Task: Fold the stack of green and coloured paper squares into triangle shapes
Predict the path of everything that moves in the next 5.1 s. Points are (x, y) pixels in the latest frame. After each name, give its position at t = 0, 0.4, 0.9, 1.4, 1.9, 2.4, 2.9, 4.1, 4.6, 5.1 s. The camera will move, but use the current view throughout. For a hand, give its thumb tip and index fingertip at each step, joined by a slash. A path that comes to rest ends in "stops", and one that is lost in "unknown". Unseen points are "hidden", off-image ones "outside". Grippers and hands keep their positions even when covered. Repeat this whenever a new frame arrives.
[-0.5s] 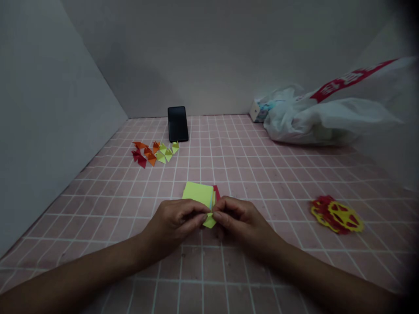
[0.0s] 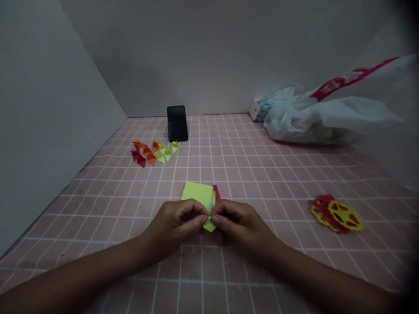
small folded yellow-green paper: (209, 224) (210, 227) (210, 225) (210, 228) (208, 225) (208, 218) (208, 216) (207, 224) (204, 232) (204, 231)
left hand: (203, 216)/(207, 223) (203, 222)/(208, 223) (202, 219)/(205, 224) (205, 222)/(206, 228) (205, 219)/(202, 226) stops
right hand: (210, 217)/(213, 229) (210, 217)/(215, 230) (210, 218)/(214, 230) (210, 219)/(216, 232) (210, 218)/(214, 229) (212, 216)/(215, 226) (213, 214)/(214, 222) (211, 222)/(215, 233) (205, 230)/(209, 237) (203, 227)/(209, 239)

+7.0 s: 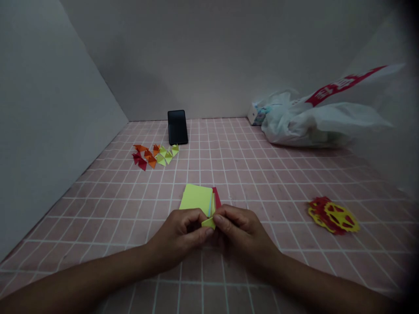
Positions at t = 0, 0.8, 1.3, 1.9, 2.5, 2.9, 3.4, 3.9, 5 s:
small folded yellow-green paper: (209, 223) (212, 223) (210, 214) (206, 224) (208, 220) (208, 221) (209, 219) (210, 220) (209, 224)
left hand: (213, 229)/(206, 239) (209, 220)/(201, 240) (204, 214)/(201, 230) (210, 219)/(202, 226) (208, 213)/(203, 218) (209, 218)/(205, 222) (209, 217)/(204, 214) (211, 223)/(206, 228) (212, 229)/(201, 241)
right hand: (214, 218)/(218, 235) (216, 212)/(221, 231) (208, 221)/(215, 231) (207, 225)/(213, 237) (211, 216)/(211, 227) (207, 226)/(214, 236) (209, 222)/(217, 233) (208, 223)/(214, 228) (216, 219)/(226, 236)

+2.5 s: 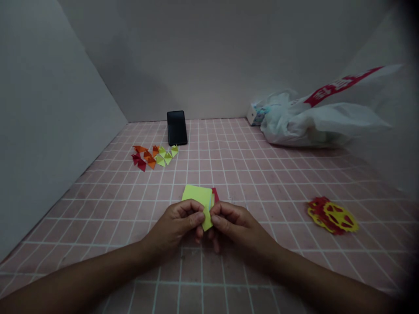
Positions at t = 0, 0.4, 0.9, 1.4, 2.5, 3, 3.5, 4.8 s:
small folded yellow-green paper: (207, 221) (207, 222) (208, 220) (209, 220) (208, 224) (207, 229) (206, 226) (211, 227)
left hand: (208, 214)/(202, 219) (209, 219)/(204, 222) (208, 218)/(203, 214) (210, 224)/(205, 228) (212, 230)/(201, 242) (215, 235)/(202, 247) (212, 229)/(206, 239) (209, 224)/(211, 226)
right hand: (210, 217)/(210, 228) (207, 226)/(213, 236) (209, 222)/(216, 233) (207, 223)/(213, 229) (215, 219)/(226, 237) (214, 226)/(224, 244) (213, 221)/(225, 238) (212, 216)/(223, 233)

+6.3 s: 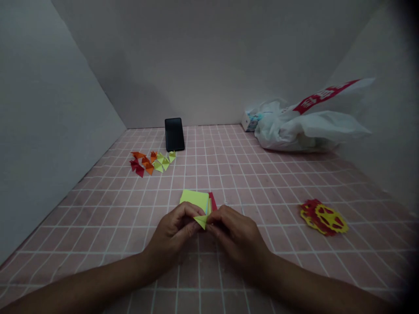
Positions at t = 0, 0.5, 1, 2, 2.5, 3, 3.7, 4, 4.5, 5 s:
small folded yellow-green paper: (202, 221) (203, 224) (203, 225) (205, 226) (205, 225) (204, 228) stops
left hand: (201, 223)/(202, 225) (202, 223)/(204, 228) (204, 224)/(205, 229) (204, 227)/(206, 231) (202, 229)/(203, 234) (199, 225)/(203, 229) (199, 225)/(202, 231) stops

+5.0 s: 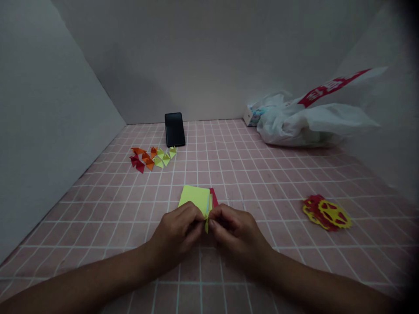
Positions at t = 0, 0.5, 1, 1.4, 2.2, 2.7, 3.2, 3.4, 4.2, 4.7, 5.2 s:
left hand: (201, 222)/(204, 230) (199, 222)/(203, 229) (204, 223)/(205, 224) (205, 222)/(207, 225) (207, 221)/(207, 222) (207, 221)/(207, 223) (208, 219)/(207, 221) (207, 218)/(206, 221) (204, 222)/(207, 226) stops
right hand: (213, 224)/(211, 230) (214, 225)/(212, 231) (211, 222)/(208, 222) (211, 222)/(208, 222) (212, 223)/(208, 220) (213, 222)/(208, 218) (213, 221)/(207, 218) (212, 222)/(206, 219) (212, 222)/(208, 227) (212, 223)/(210, 229) (213, 220)/(214, 226)

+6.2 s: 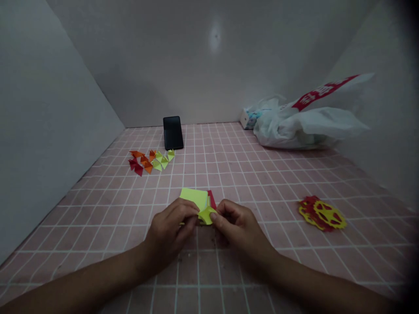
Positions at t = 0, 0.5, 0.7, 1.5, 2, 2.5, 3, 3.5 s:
small folded yellow-green paper: (206, 215) (205, 216) (204, 219) (203, 234) (206, 238) (204, 236) (204, 224) (204, 217)
left hand: (192, 218)/(198, 220) (200, 212)/(198, 207) (200, 214)/(198, 211) (203, 220)/(199, 216) (205, 222)/(200, 220) (200, 221)/(200, 223) (193, 219)/(194, 221) (201, 219)/(192, 217)
right hand: (209, 212)/(218, 222) (206, 220)/(215, 238) (205, 228)/(217, 244) (203, 219)/(209, 226) (201, 222)/(211, 227) (200, 227)/(209, 227) (205, 219)/(213, 221) (202, 223)/(206, 226)

